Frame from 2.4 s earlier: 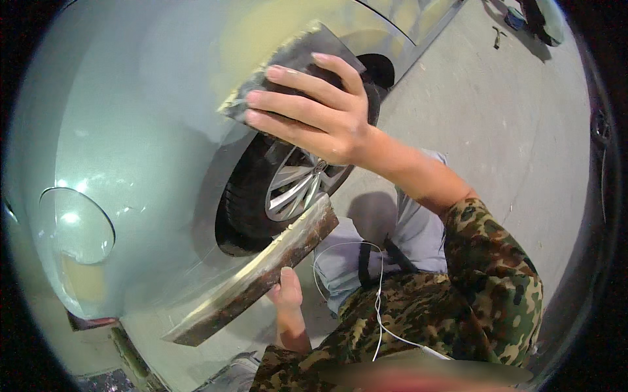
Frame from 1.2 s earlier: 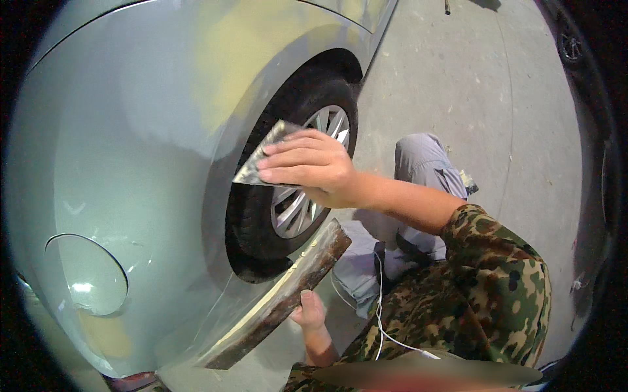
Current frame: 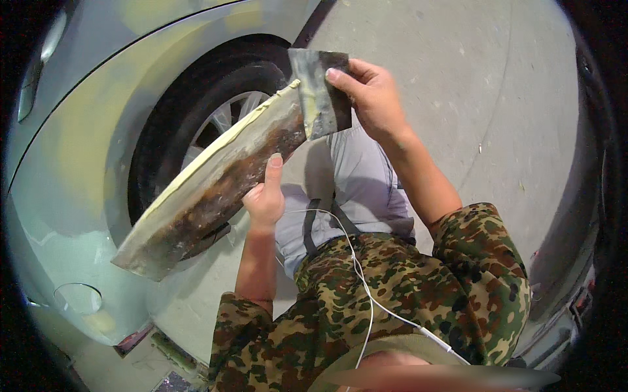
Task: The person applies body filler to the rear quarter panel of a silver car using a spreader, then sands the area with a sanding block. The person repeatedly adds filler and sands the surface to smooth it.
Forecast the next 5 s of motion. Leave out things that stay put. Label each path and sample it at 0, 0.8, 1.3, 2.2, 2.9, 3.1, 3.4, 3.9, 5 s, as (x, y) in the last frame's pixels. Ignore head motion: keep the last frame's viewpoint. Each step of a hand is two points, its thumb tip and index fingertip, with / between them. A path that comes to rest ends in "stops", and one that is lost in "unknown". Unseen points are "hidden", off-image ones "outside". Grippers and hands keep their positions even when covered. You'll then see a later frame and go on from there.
long rusty steel spreader blade: (211, 181) (340, 142) (307, 149) (309, 161) (313, 156) (323, 153) (334, 149) (344, 125) (344, 125)
medium dark metal filler spreader: (320, 92) (254, 112) outside outside (265, 13) (271, 45) (449, 82) (428, 188) (431, 77)
small metal spreader loaded with yellow filler: (446, 174) (446, 174) (446, 174) (446, 174) (446, 174) (446, 174) (446, 174) (446, 174) (412, 65)
left hand: (275, 159)/(269, 146) (303, 162)/(296, 151) (298, 164)/(295, 162) (305, 170)/(306, 162) (305, 169)/(306, 163) (296, 163)/(302, 158) (292, 172)/(292, 173) (373, 176)/(371, 179) (363, 86)/(360, 78)
right hand: (327, 72)/(320, 72) (269, 95)/(265, 94) (287, 17)/outside (251, 24)/(239, 2) (248, 40)/(234, 26) (252, 73)/(240, 61) (446, 94)/(446, 78) (433, 179)/(429, 178) (435, 88)/(436, 74)

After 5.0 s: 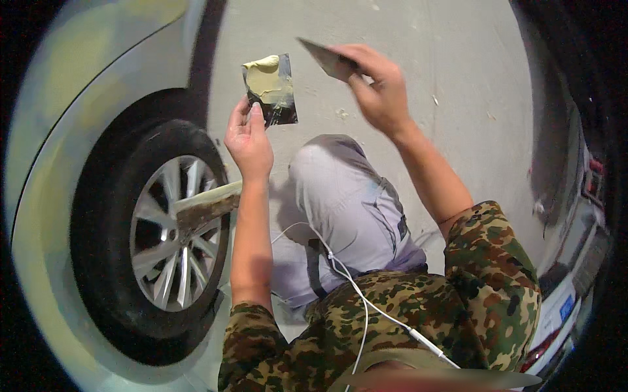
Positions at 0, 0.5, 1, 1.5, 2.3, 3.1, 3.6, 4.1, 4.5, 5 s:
medium dark metal filler spreader: (329, 60) (202, 152) hidden hidden hidden hidden (35, 120) hidden hidden (40, 211)
small metal spreader loaded with yellow filler: (270, 89) (124, 307) (212, 307) (216, 301) (221, 289) (228, 278) stops
left hand: (254, 108)/(250, 96) (186, 175)/(176, 157) (211, 288)/(198, 277) (219, 290)/(207, 280) (224, 285)/(212, 275) (224, 282)/(215, 269) (226, 284)/(214, 273) (229, 285)/(217, 274) stops
right hand: (341, 72)/(335, 53) (225, 150)/(188, 147) unknown

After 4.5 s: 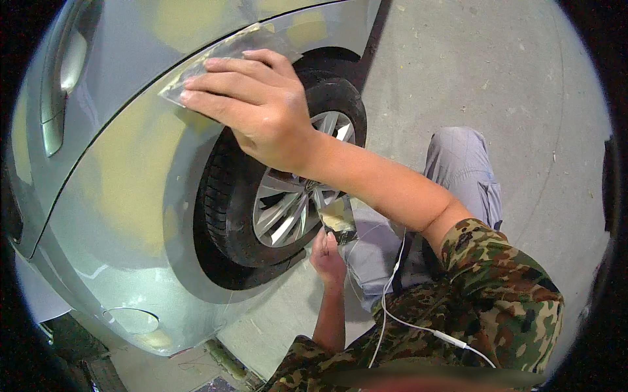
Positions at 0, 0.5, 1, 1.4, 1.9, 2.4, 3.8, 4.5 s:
medium dark metal filler spreader: (228, 67) (244, 108) (278, 66) (255, 72) (270, 86) (257, 105) (258, 62) (363, 106)
small metal spreader loaded with yellow filler: (338, 220) (337, 221) (338, 221) (335, 223) (338, 222) (336, 221) (339, 221) (345, 164)
left hand: (329, 235)/(323, 225) (329, 237)/(323, 227) (329, 238)/(322, 228) (327, 239)/(321, 228) (330, 239)/(323, 228) (330, 238)/(321, 228) (330, 237)/(324, 227) (330, 185)/(325, 166)
right hand: (215, 108)/(194, 104) (239, 151)/(221, 150) (270, 97)/(254, 88) (245, 104)/(230, 99) (263, 120)/(246, 117) (247, 137)/(233, 134) (247, 91)/(228, 85) (381, 107)/(357, 81)

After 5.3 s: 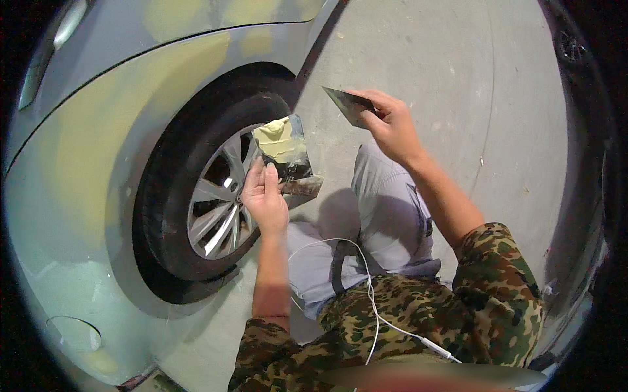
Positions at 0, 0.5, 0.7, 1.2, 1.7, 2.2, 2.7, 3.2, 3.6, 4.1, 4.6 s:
medium dark metal filler spreader: (351, 107) (317, 105) (322, 111) (293, 13) (279, 40) (276, 36) (279, 19) (285, 17) (296, 20) (282, 39) (287, 8)
small metal spreader loaded with yellow filler: (284, 148) (300, 127) (300, 117) (257, 194) (261, 216) (266, 214) (267, 218) (272, 218) stops
left hand: (269, 167)/(262, 153) (287, 146)/(278, 131) (290, 141)/(280, 124) (250, 211)/(239, 200) (253, 231)/(244, 221) (257, 230)/(248, 224) (259, 231)/(250, 224) (263, 233)/(253, 222) (265, 231)/(256, 222) (264, 234)/(254, 224) (263, 237)/(253, 227)
right hand: (357, 114)/(342, 94) (339, 111)/(321, 93) (333, 128)/(314, 115) (296, 38)/(285, 19) (266, 60)/(252, 48) (262, 60)/(247, 47) (265, 46)/(252, 30) (270, 39)/(260, 21) (281, 43)/(274, 25) (265, 58)/(257, 41) (268, 29)/(257, 11)

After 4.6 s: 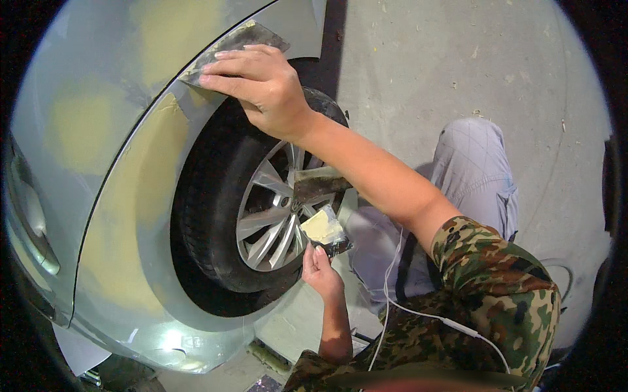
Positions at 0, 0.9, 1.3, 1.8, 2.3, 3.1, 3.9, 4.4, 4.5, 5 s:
medium dark metal filler spreader: (235, 55) (248, 54) (244, 51) (236, 53) (259, 44) (276, 94) (429, 103) (538, 97) (539, 121) (500, 156)
small metal spreader loaded with yellow filler: (326, 231) (331, 227) (330, 228) (330, 229) (332, 228) (324, 223) (313, 171) (520, 76) (526, 101) (488, 153)
left hand: (317, 248)/(310, 238) (323, 244)/(316, 236) (322, 245)/(315, 237) (322, 247)/(315, 238) (324, 246)/(318, 238) (313, 234)/(306, 223) (309, 162)/(302, 143) (432, 73)/(433, 65) (361, 107)/(372, 107) (336, 199)/(335, 199)
right hand: (233, 85)/(205, 85) (246, 82)/(220, 80) (243, 80)/(216, 75) (235, 83)/(207, 81) (257, 72)/(231, 67) (284, 116)/(263, 103) (431, 111)/(411, 92) (553, 92)/(546, 78) (545, 114)/(541, 107) (503, 148)/(503, 141)

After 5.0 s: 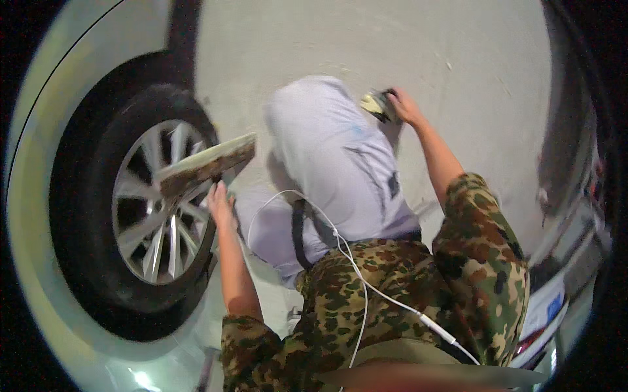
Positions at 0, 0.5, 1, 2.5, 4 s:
long rusty steel spreader blade: (208, 169) (233, 159) (181, 183) (36, 228) (53, 224)
medium dark metal filler spreader: (388, 106) (397, 133) stops
small metal spreader loaded with yellow filler: (373, 104) hidden hidden (382, 147) (382, 147)
left hand: (219, 183)/(219, 183) (239, 175)/(236, 183) (175, 245)/(165, 208) (57, 305)/(38, 260) (84, 299)/(65, 258)
right hand: (389, 97)/(389, 90) (376, 67)/(374, 42) (224, 144)/(196, 144) (55, 178)/(31, 192) (60, 183)/(42, 191)

